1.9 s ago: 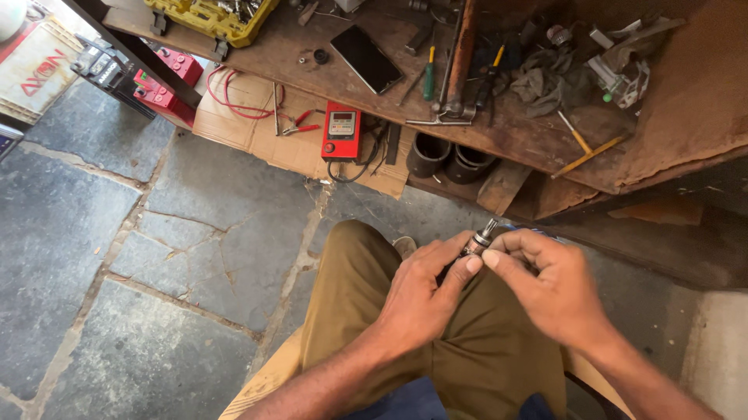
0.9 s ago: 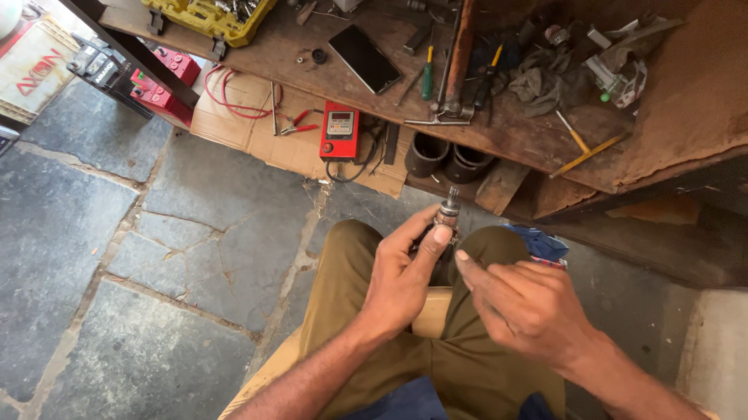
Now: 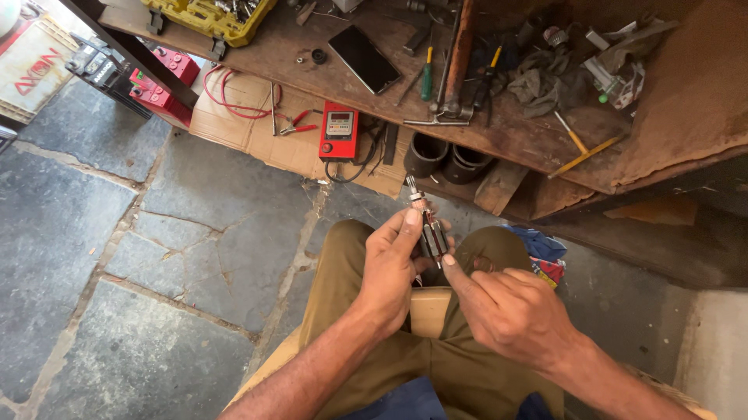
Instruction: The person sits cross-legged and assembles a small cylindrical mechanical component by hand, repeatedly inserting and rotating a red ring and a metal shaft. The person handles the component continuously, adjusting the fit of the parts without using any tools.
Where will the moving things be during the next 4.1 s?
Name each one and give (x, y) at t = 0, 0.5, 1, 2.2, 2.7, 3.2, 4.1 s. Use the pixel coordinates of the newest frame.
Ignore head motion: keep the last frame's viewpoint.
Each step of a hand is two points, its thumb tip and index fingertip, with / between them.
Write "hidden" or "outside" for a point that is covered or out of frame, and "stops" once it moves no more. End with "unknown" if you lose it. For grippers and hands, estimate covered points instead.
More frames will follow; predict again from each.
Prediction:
left hand: (411, 211)/(434, 212) (406, 208)/(434, 208) (452, 243)/(443, 208) unknown
right hand: (470, 292)/(451, 260) (474, 293)/(452, 260) (484, 276)/(469, 249) (652, 220)/(635, 227) (616, 244)/(625, 240) (613, 256)/(629, 239) (466, 263)/(452, 223)

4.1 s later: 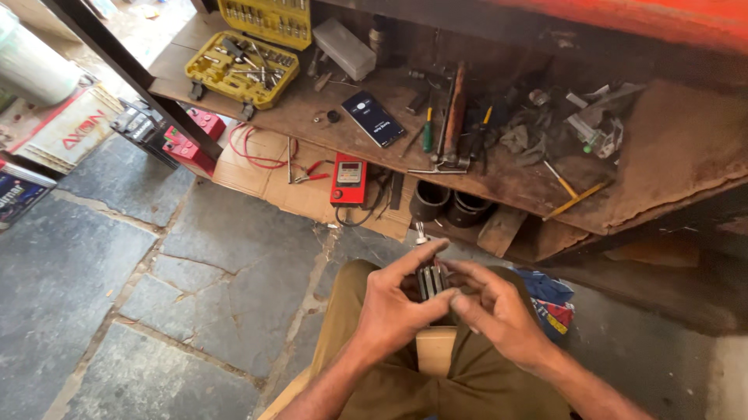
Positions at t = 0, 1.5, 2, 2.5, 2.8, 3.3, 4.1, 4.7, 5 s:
small cylindrical motor armature with metal shaft: (431, 278) (458, 292) (460, 288) (459, 287) (463, 277) (437, 282) (402, 261) stops
left hand: (452, 298)/(443, 243) (339, 121)/(356, 99) (341, 128)/(355, 95) (350, 136)/(357, 101) (368, 148)/(365, 126) (443, 270)/(453, 251) (378, 237)/(403, 226) stops
right hand: (458, 301)/(447, 265) (471, 304)/(462, 309) (471, 300)/(464, 310) (472, 301)/(464, 307) (473, 291)/(466, 297) (444, 310)/(442, 308) (447, 316)/(437, 291) (447, 325)/(434, 303) (445, 329)/(428, 306)

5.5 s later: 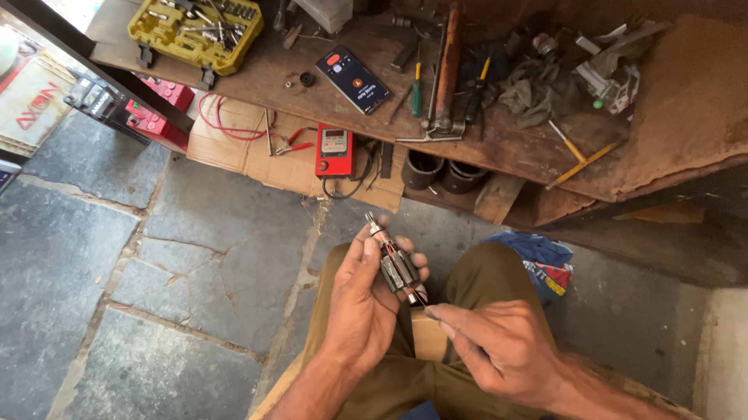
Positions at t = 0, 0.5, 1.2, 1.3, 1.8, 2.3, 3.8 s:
small cylindrical motor armature with metal shaft: (397, 266) (426, 292) (447, 307) (448, 307) (445, 300) (447, 290) (422, 272)
left hand: (367, 241)/(386, 223) (403, 256)/(431, 233) (436, 284)/(461, 253) (437, 291)/(459, 253) (443, 308)/(455, 258) (461, 308)/(448, 244) (404, 265)/(417, 231)
right hand: (452, 328)/(435, 309) (471, 304)/(463, 286) (472, 300)/(470, 280) (473, 298)/(472, 279) (476, 294)/(479, 284) (471, 291)/(469, 283) (470, 327)/(455, 305)

